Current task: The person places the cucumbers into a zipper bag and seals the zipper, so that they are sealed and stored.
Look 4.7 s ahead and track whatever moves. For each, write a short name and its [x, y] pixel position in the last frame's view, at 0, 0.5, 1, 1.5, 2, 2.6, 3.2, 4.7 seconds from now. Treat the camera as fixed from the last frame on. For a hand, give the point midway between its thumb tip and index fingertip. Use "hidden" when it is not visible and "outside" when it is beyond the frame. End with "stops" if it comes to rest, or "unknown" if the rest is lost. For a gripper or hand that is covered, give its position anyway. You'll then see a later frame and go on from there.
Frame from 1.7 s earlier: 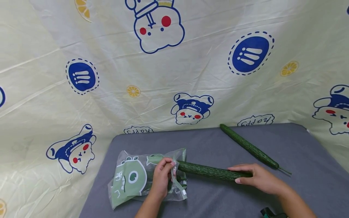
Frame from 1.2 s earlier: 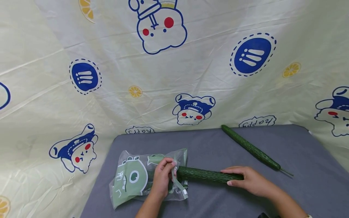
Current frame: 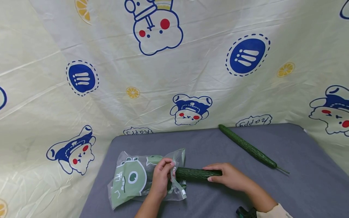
long green cucumber: [187, 173] [180, 173] [180, 173] [180, 173] [177, 175] [177, 176] [179, 176] [176, 177]
right hand: [210, 172] [201, 171] [203, 174] [203, 172] [194, 173] [195, 174] [201, 173] [188, 175]

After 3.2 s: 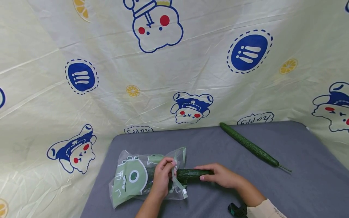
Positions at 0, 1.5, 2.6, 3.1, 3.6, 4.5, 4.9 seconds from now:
right hand: [202, 172] [189, 173] [189, 173] [183, 173] [185, 174] [185, 175] [195, 165]

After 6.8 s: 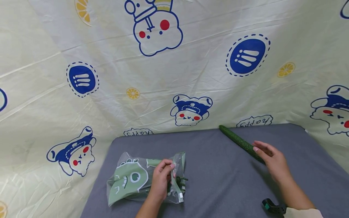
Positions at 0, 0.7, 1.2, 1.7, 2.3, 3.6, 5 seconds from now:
long green cucumber: [249, 148] [249, 148] [249, 148] [249, 147] [250, 147] [246, 147] [226, 166]
right hand: [258, 144] [270, 147] [266, 152] [266, 152] [268, 151] [265, 151] [250, 163]

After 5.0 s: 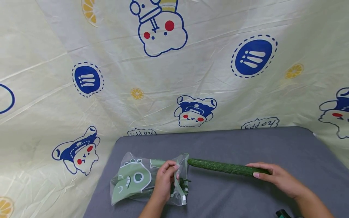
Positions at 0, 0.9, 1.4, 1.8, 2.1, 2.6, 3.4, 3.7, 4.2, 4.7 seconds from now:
long green cucumber: [230, 168] [207, 175] [197, 175] [189, 176] [184, 175] stops
right hand: [255, 166] [234, 170] [223, 171] [216, 172] [209, 172] [207, 174] [204, 176] [198, 175] [199, 175] [196, 173]

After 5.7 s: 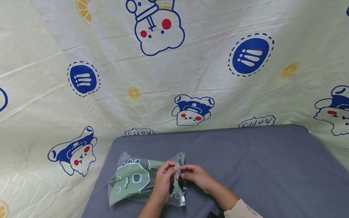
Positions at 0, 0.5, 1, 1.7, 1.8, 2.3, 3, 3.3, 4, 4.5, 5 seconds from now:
clear zipper bag with green cartoon print: [147, 179] [147, 179] [147, 179] [146, 177] [146, 177] [149, 172] [173, 158] [181, 149] [191, 145] [192, 143] [191, 142]
long green cucumber: [181, 175] [180, 176] [180, 176] [179, 177] [178, 176] [175, 170] hidden hidden hidden hidden hidden
left hand: [184, 166] [186, 167] [185, 166] [181, 161] [180, 160] [174, 147] [171, 126] [170, 116] [178, 110] [181, 105] [179, 114]
right hand: [185, 171] [183, 175] [183, 173] [192, 170] [193, 170] [197, 164] [200, 147] [205, 131] [217, 123] [219, 116] [225, 104]

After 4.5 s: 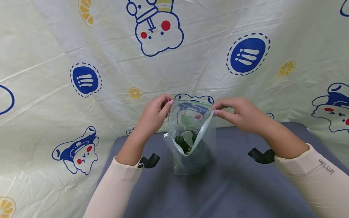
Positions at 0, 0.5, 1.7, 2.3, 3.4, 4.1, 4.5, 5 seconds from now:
clear zipper bag with green cartoon print: [192, 140] [191, 139] [193, 133] [194, 135] [196, 133] stops
left hand: [180, 104] [179, 113] [161, 122] [162, 114] [175, 110] [178, 109] stops
right hand: [218, 113] [223, 102] [237, 103] [237, 105] [205, 106] [187, 108] [187, 111] [182, 109]

